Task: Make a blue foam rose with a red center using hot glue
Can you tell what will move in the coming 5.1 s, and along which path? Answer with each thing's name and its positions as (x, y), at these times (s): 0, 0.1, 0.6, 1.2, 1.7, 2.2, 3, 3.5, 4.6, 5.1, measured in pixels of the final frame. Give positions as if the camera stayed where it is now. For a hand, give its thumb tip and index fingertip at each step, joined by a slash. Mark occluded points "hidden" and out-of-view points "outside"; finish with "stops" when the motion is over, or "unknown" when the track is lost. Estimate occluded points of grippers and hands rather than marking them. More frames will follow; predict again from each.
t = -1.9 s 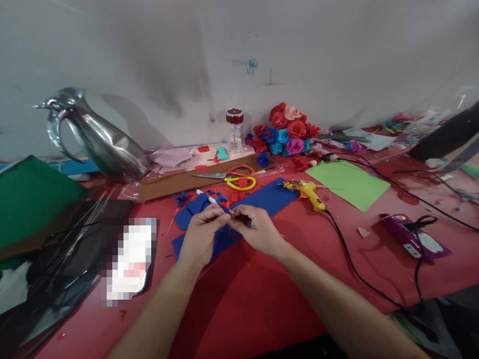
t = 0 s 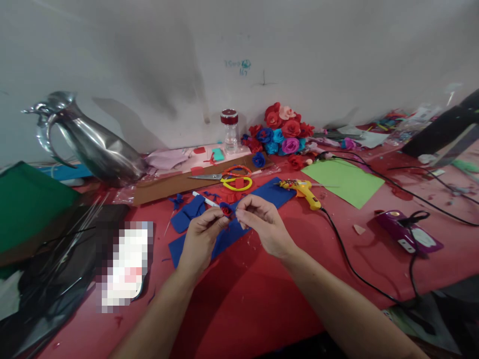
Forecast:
blue foam rose with red center: (226, 210) (227, 210) (229, 210) (230, 210) (227, 208) (222, 211) (178, 192) (113, 193) (121, 192) (119, 191)
left hand: (233, 218)/(231, 221) (233, 218)/(231, 222) (233, 219)/(231, 222) (233, 219)/(231, 225) (231, 217)/(228, 225) (228, 213)/(223, 218) (198, 200)/(194, 205) (135, 198)/(138, 201) (142, 198)/(146, 198) (140, 199)/(144, 198)
right hand: (235, 211)/(240, 216) (237, 208)/(240, 214) (235, 213)/(240, 213) (236, 213)/(239, 215) (241, 206)/(244, 212) (227, 227)/(223, 220) (220, 231)/(219, 213) (220, 221)/(214, 223) (196, 211)/(196, 212) (200, 207)/(200, 209)

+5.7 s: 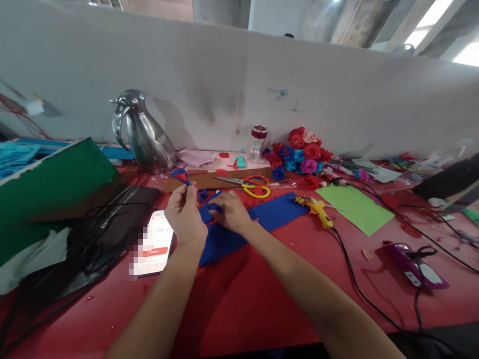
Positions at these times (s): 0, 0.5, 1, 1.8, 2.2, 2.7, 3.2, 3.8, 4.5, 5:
blue foam rose with red center: (180, 176) (187, 176) (184, 175) (192, 179) (197, 181) (198, 182) (226, 208) (238, 213) hidden hidden
blue foam petal: hidden hidden hidden (219, 200) (216, 200) (217, 200) (243, 215) (252, 214) (251, 216) (250, 217)
blue foam petal: (214, 207) (208, 210) (215, 200) hidden hidden hidden (229, 199) stops
left hand: (193, 185)/(193, 186) (198, 186)/(197, 184) (194, 187)/(194, 184) (203, 187)/(201, 195) (205, 191)/(204, 197) (206, 189)/(205, 197) (249, 208)/(240, 207) (258, 215)/(247, 216) (256, 214)/(244, 219) (255, 212)/(241, 216)
right hand: (213, 211)/(212, 208) (207, 217)/(207, 217) (218, 208)/(217, 207) (225, 201)/(225, 203) (221, 205)/(218, 202) (222, 199)/(218, 203) (250, 212)/(248, 218) (255, 219)/(254, 220) (257, 221)/(255, 220) (251, 226)/(251, 228)

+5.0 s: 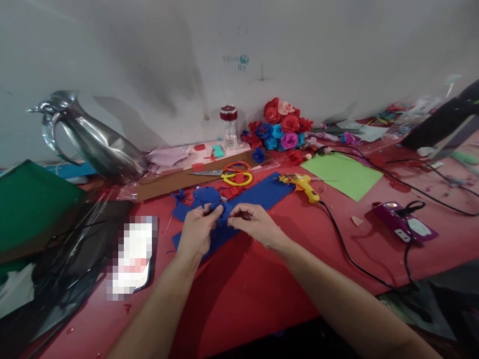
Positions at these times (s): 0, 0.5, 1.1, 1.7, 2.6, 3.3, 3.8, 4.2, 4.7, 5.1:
yellow hot glue gun: (303, 183) (303, 183) (303, 183) (303, 183) (303, 183) (303, 181) (311, 172) (347, 171) (297, 176) (296, 223)
blue foam petal: (225, 212) (225, 213) (226, 213) (227, 212) (234, 206) (246, 226) (239, 223) (238, 224) (241, 228) (243, 233)
long blue foam strip: (238, 210) (238, 210) (238, 210) (238, 210) (238, 210) (238, 210) (247, 206) (241, 211) stops
left hand: (229, 206)/(217, 213) (229, 206)/(218, 212) (229, 205)/(218, 212) (230, 206)/(219, 212) (202, 194)/(200, 193) (244, 225)/(236, 221) (238, 223)/(232, 221) (237, 222)/(233, 222) (239, 226)/(236, 226) (240, 230)/(239, 231)
right hand: (228, 221)/(229, 224) (230, 221)/(230, 223) (229, 220)/(230, 223) (231, 221)/(233, 224) (239, 209)/(242, 214) (305, 190)/(309, 186) (300, 185)/(299, 182) (327, 175)/(334, 174) (282, 189)/(281, 189) (288, 238)/(294, 248)

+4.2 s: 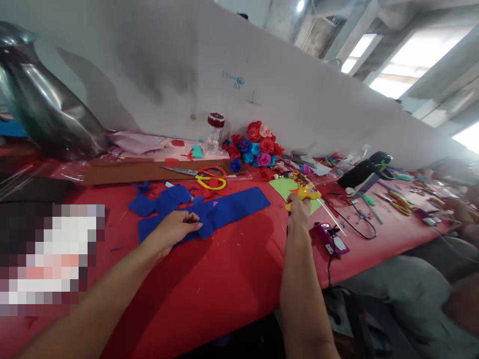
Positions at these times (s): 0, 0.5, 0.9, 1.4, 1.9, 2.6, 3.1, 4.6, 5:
yellow hot glue gun: (302, 194) (265, 191) (256, 233) (239, 245) (238, 243) (244, 242) (239, 245) (248, 238) (269, 215)
blue foam petal: (205, 227) (207, 232) (208, 237) stops
left hand: (204, 225)/(200, 224) (206, 229)/(203, 229) (206, 234)/(204, 234) (206, 235)/(206, 236) (205, 238)/(206, 236) stops
right hand: (288, 195)/(293, 195) (253, 199)/(251, 200) (250, 244)/(253, 255) (233, 252)/(238, 263) (232, 249)/(238, 262) (235, 249)/(245, 262) (231, 250)/(235, 251) (238, 246)/(247, 258) (258, 232)/(268, 231)

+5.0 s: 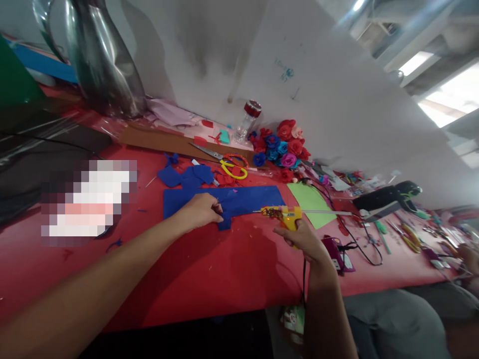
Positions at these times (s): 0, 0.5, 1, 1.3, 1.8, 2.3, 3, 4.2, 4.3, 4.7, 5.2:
blue foam rose with red center: hidden hidden hidden hidden (221, 181) (225, 171) (229, 185) (234, 184) (234, 184) (233, 183) (230, 183)
yellow hot glue gun: (287, 214) (305, 208) stops
blue foam petal: (224, 222) (224, 222) (229, 212) (227, 208) (231, 193) (246, 183) (240, 183) (244, 183) (244, 183) (236, 184) (234, 186)
left hand: (220, 220)/(221, 220) (220, 220)/(221, 219) (226, 213)/(222, 211) (225, 210)/(220, 208) (229, 200)/(225, 195) (228, 187)/(229, 190) (230, 196)/(228, 199) (231, 199)/(229, 203) stops
right hand: (273, 228)/(282, 230) (308, 215)/(307, 214) (227, 202)/(225, 195) (231, 203)/(225, 204) (236, 196)/(231, 200) (254, 179)/(247, 185) (247, 181)/(237, 185) (247, 182)/(238, 191) (247, 182)/(238, 192) (246, 184)/(236, 190) (242, 190)/(235, 180)

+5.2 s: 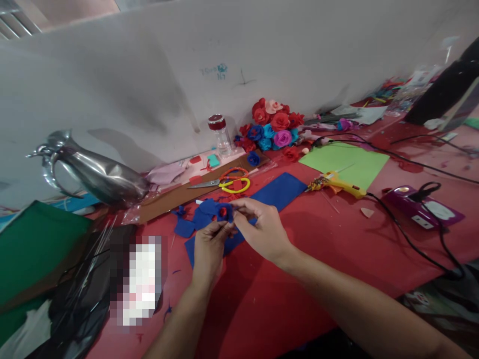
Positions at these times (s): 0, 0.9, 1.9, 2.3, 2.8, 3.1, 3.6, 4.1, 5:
left hand: (236, 221)/(236, 227) (232, 224)/(232, 229) (228, 227)/(231, 234) (228, 229)/(235, 230) (232, 222)/(226, 223) (228, 222)/(221, 219) (228, 220)/(221, 219) (224, 220)/(218, 219) (219, 218)/(217, 221)
right hand: (235, 215)/(224, 208) (228, 222)/(226, 225) (227, 222)/(224, 225) (228, 222)/(228, 226) (229, 219)/(228, 223) stops

